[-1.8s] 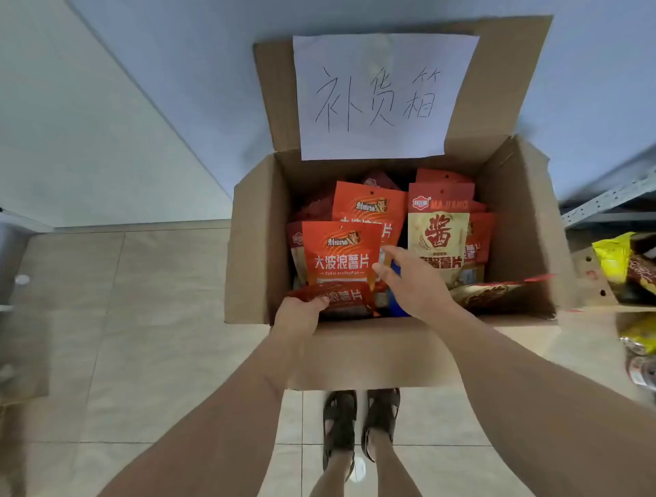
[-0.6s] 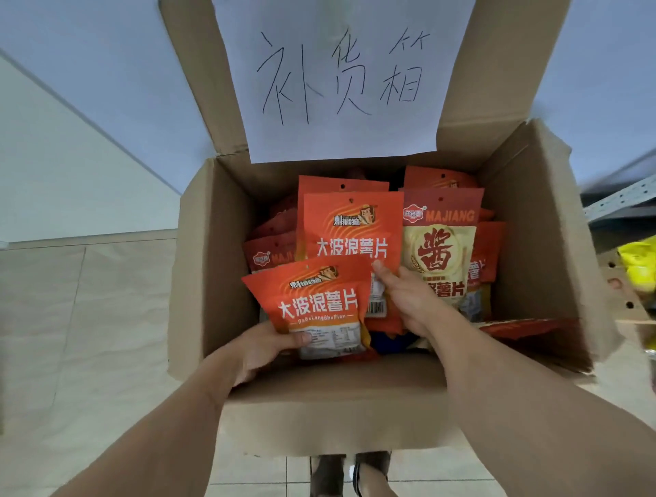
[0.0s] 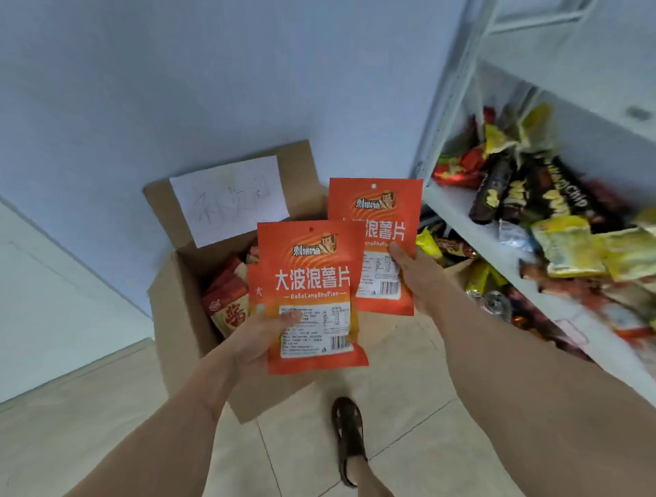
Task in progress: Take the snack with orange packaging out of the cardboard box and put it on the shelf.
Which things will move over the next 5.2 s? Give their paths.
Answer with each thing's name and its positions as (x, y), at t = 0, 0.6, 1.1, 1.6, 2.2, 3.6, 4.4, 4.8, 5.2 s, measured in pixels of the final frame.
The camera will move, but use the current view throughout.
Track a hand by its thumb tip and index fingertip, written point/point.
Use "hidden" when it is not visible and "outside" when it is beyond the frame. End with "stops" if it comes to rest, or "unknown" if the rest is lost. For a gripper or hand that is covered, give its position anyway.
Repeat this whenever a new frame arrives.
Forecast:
orange chip bag: (313, 297) outside hidden outside outside outside outside stops
orange chip bag: (377, 244) outside hidden hidden outside hidden hidden hidden hidden
left hand: (304, 318)/(306, 308) outside outside outside outside outside outside outside (475, 335)/(454, 335)
right hand: (386, 240)/(384, 248) outside unknown

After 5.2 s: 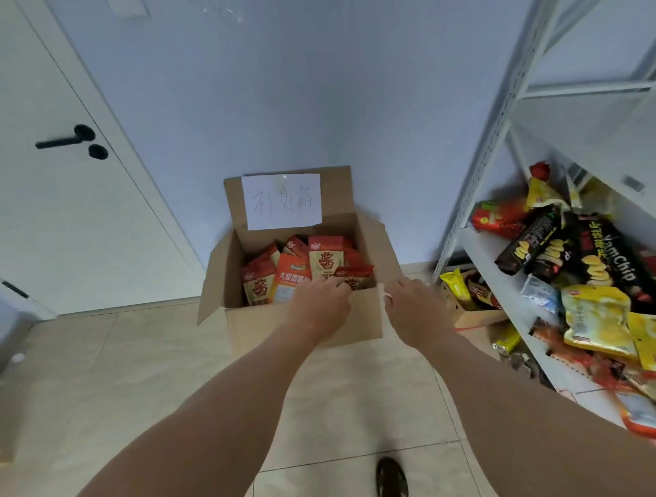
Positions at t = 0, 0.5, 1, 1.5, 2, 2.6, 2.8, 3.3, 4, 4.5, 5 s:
orange chip bag: (291, 279) (291, 279) (292, 282) (294, 282) (284, 246) (349, 281) (413, 301) outside outside outside outside
brown and cream Majiang chip bag: (326, 257) (326, 257) (323, 264) (322, 263) (336, 205) (475, 232) (619, 270) outside outside outside outside
left hand: (348, 289)/(343, 292) (285, 266)/(281, 268) (289, 285)/(269, 287) (295, 287)/(291, 286) (281, 254)/(281, 255) (336, 292)/(345, 285) (397, 312)/(406, 308) outside outside outside outside
right hand: (394, 300)/(389, 298) (317, 254)/(320, 255) (318, 268)/(344, 265) (319, 269)/(326, 272) (330, 215)/(335, 215) (461, 241)/(475, 247) (594, 280)/(612, 292) outside outside outside outside

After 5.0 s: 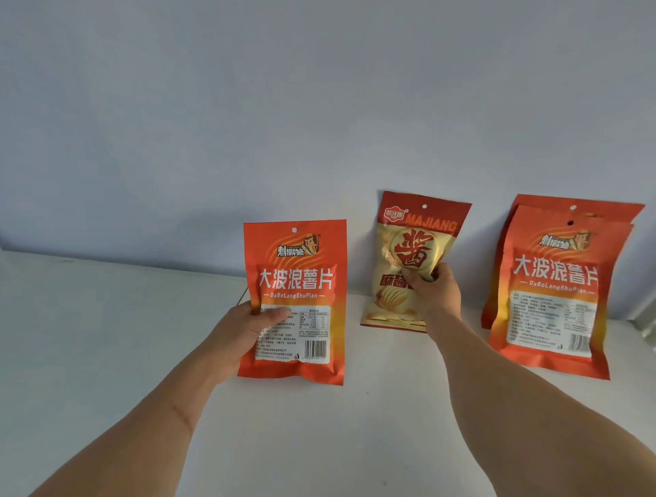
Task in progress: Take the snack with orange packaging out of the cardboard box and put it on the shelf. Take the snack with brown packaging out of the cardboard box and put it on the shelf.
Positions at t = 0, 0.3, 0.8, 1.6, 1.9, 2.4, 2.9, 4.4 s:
orange chip bag: (295, 301) (308, 296) (403, 312) (566, 300) (552, 291) (549, 307) stops
brown and cream Majiang chip bag: (414, 261) (412, 255) (404, 252) stops
left hand: (300, 312)/(294, 304) (308, 311)/(306, 299) (395, 333)/(397, 323) (557, 330)/(555, 314) (541, 316)/(536, 306) (497, 323)/(471, 312) outside unknown
right hand: (406, 268)/(419, 266) (407, 265)/(426, 263) (518, 354)/(512, 353) (622, 380)/(624, 377) (597, 372)/(613, 382) (605, 390)/(616, 391) outside unknown

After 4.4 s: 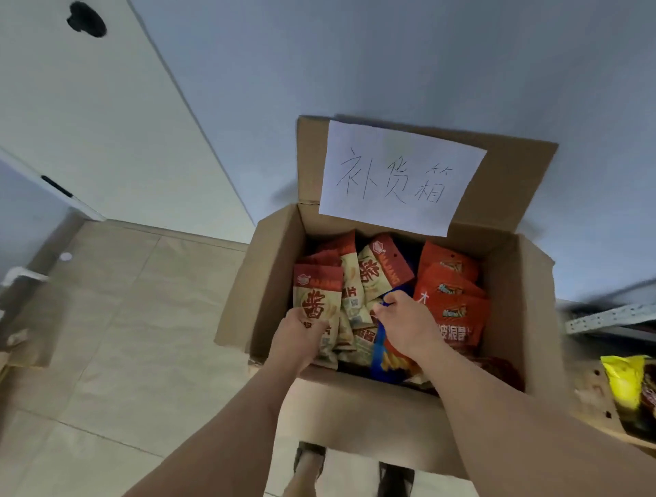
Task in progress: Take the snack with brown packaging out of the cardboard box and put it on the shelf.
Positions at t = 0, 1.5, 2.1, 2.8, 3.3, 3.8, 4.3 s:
brown and cream Majiang chip bag: (316, 310) (381, 342) hidden hidden hidden hidden hidden
left hand: (325, 317)/(304, 308) (387, 341)/(378, 324) unknown
right hand: (377, 302)/(385, 298) (435, 328)/(439, 322) unknown

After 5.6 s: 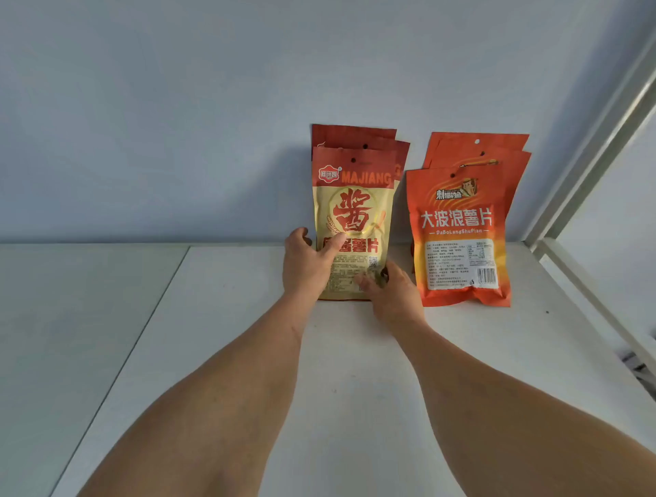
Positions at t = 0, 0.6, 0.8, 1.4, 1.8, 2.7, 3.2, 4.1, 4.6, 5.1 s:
brown and cream Majiang chip bag: (352, 223) (365, 155) stops
left hand: (343, 232)/(312, 233) outside unknown
right hand: (358, 274)/(371, 267) outside outside unknown

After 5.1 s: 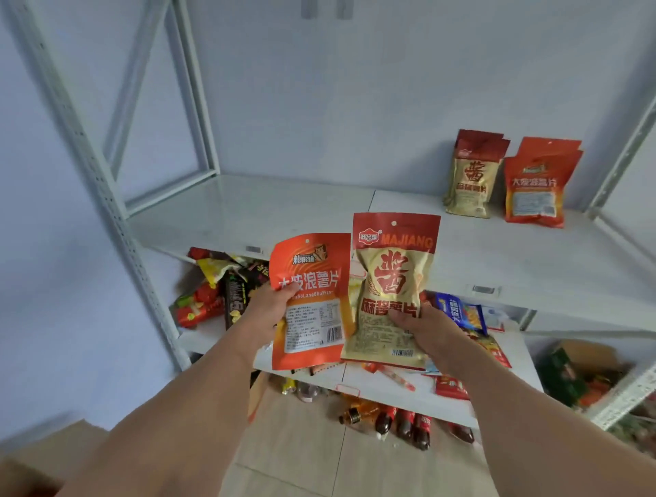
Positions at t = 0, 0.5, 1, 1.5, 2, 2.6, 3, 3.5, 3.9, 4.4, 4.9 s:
orange chip bag: (311, 300) (390, 207) (423, 184) (443, 183) (509, 180) (551, 188) (546, 188) (553, 185) (573, 205) hidden hidden
brown and cream Majiang chip bag: (391, 290) (458, 198) (482, 183) (477, 185) (481, 184) (481, 184) (481, 184) (481, 184) (481, 184) hidden hidden
left hand: (302, 284)/(302, 287) (379, 199)/(378, 202) (411, 180)/(409, 183) (425, 180)/(422, 182) (494, 175)/(491, 176) (536, 182)/(534, 185) (529, 182)/(526, 185) (530, 197)/(518, 193) (463, 264)/(456, 265) (256, 468)/(246, 468) outside
right hand: (386, 312)/(386, 312) (452, 213)/(449, 216) (477, 198)/(476, 198) (470, 197)/(476, 200) (549, 211)/(549, 218) (556, 226)/(562, 233) (549, 223)/(555, 225) (564, 221)/(564, 227) (495, 247)/(490, 250) (294, 404)/(283, 404) outside

